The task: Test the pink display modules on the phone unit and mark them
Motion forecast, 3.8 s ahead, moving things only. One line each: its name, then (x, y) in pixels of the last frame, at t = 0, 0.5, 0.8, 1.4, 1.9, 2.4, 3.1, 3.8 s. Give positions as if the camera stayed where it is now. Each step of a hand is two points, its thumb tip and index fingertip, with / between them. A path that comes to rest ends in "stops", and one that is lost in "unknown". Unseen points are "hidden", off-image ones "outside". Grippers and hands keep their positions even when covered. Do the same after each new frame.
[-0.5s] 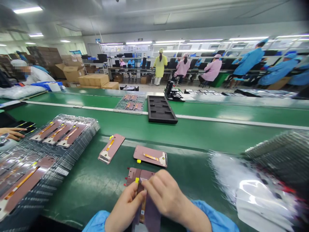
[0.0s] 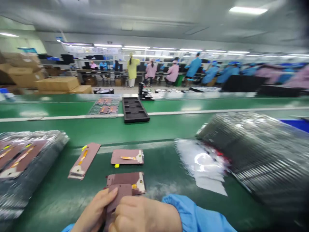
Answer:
pink display module with orange flex cable: (117, 201) (109, 189) (107, 185) (106, 191) (111, 197) (117, 199) stops
pink display module with orange flex cable: outside outside outside outside outside outside (111, 215) (121, 210)
clear protective film: hidden (193, 154) (206, 159) hidden hidden hidden hidden hidden
right hand: (116, 230)/(119, 230) (221, 148)/(215, 150) (216, 148)/(214, 150) (127, 209)/(127, 189) (134, 199)/(127, 181) (134, 203)/(127, 185) (128, 187)/(124, 182) (135, 173)/(130, 168)

